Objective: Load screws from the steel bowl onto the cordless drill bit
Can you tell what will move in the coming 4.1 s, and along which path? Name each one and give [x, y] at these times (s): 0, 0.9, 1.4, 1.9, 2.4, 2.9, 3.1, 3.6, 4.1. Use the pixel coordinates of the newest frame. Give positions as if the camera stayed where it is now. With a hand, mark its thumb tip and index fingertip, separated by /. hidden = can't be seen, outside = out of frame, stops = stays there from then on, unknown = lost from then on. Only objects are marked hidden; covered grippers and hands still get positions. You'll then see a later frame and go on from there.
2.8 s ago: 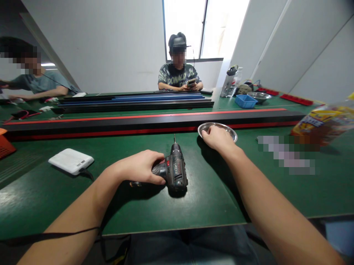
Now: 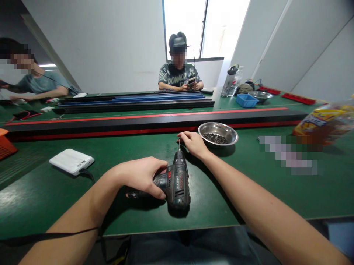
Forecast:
black cordless drill: [174, 183] [175, 171] [172, 162] [172, 162] [172, 162] [173, 164] [174, 169] stops
small dark screw: [179, 137] [178, 135] [175, 130] [174, 131] [174, 131] hidden hidden hidden hidden
left hand: [164, 199]/[167, 178] [166, 180]/[161, 168] [164, 170]/[160, 160] [163, 169]/[161, 159] [164, 169]/[162, 160] [164, 173]/[162, 164] [164, 180]/[161, 169] [166, 182]/[160, 170] [166, 182]/[160, 171]
right hand: [181, 134]/[176, 138] [181, 137]/[180, 135] [179, 139]/[177, 137] [177, 140]/[175, 140] [178, 140]/[175, 140] [198, 124]/[196, 125] [206, 123]/[211, 126] [202, 129]/[211, 136] [202, 130]/[211, 136]

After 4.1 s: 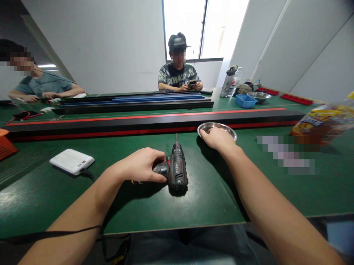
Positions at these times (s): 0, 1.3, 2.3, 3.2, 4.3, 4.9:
small dark screw: hidden hidden [189, 128] [182, 133] stops
right hand: [201, 130]/[210, 136] [206, 130]/[207, 133] [190, 124]/[189, 125] [183, 129]/[183, 133] stops

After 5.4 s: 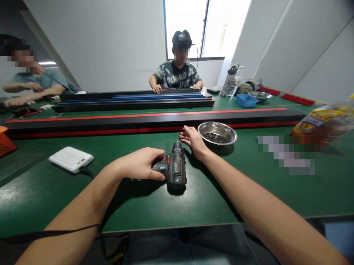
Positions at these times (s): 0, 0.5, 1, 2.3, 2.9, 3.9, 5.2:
right hand: [184, 125]/[183, 130] [186, 124]/[186, 128] [187, 123]/[185, 126] [185, 124]/[182, 128] [184, 124]/[181, 127] [180, 126]/[176, 131] [178, 130]/[178, 133]

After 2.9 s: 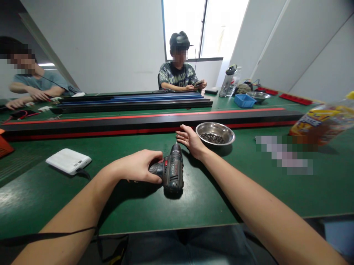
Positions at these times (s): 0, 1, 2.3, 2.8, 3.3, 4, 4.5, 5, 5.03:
black cordless drill: [170, 172] [170, 172] [170, 171] [170, 164] [170, 161] [171, 161] [172, 164] stops
small dark screw: [177, 135] [177, 135] [177, 134] [173, 131] [172, 129] [173, 129] hidden hidden hidden
left hand: [162, 182]/[160, 168] [162, 181]/[160, 167] [162, 181]/[158, 167] [162, 173]/[157, 162] [162, 168]/[158, 159] [163, 169]/[157, 161] [164, 174]/[158, 165] stops
right hand: [182, 125]/[180, 128] [179, 127]/[175, 132] [177, 131]/[176, 133] stops

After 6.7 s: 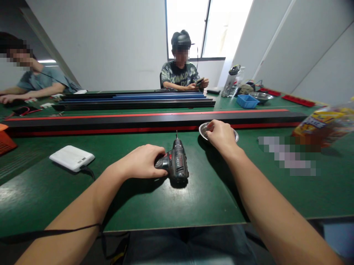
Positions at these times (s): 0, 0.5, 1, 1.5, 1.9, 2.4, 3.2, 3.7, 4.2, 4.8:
black cordless drill: [175, 163] [176, 163] [176, 163] [176, 164] [176, 164] [176, 164] [176, 163] [177, 164] [174, 179] [174, 179]
small dark screw: hidden hidden hidden hidden hidden hidden hidden [189, 127] [183, 131] [183, 135]
left hand: [166, 172]/[162, 163] [166, 172]/[162, 163] [167, 173]/[162, 164] [167, 172]/[163, 164] [167, 172]/[164, 164] [167, 173]/[164, 163] [167, 173]/[163, 163] [167, 175]/[162, 165] [162, 191]/[166, 173] [163, 191]/[167, 174]
right hand: [209, 131]/[208, 128] [206, 132]/[211, 138] [207, 133]/[210, 135] [206, 133]/[208, 134] [206, 132]/[206, 139] [210, 132]/[208, 129] [208, 128]/[207, 128] [190, 128]/[188, 126] [184, 133]/[182, 131] [184, 135]/[182, 133]

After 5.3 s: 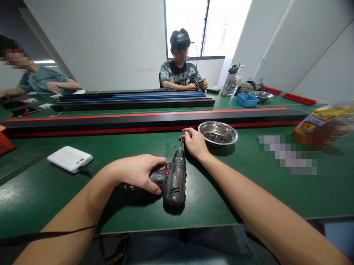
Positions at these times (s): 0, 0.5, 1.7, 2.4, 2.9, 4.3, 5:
black cordless drill: [171, 181] [172, 181] [174, 172] [173, 160] [172, 160] [174, 165] [174, 165]
small dark screw: [181, 137] [182, 138] [179, 134] [175, 129] [174, 129] hidden hidden
left hand: [160, 193]/[164, 175] [160, 193]/[164, 175] [164, 183]/[159, 170] [164, 168]/[161, 159] [165, 168]/[159, 161] [164, 175]/[163, 165] [165, 175]/[162, 165]
right hand: [185, 133]/[181, 132] [186, 131]/[182, 136] [184, 130]/[181, 137] [182, 133]/[178, 137] [177, 137]/[175, 140] [203, 130]/[208, 138] [206, 129]/[209, 131]

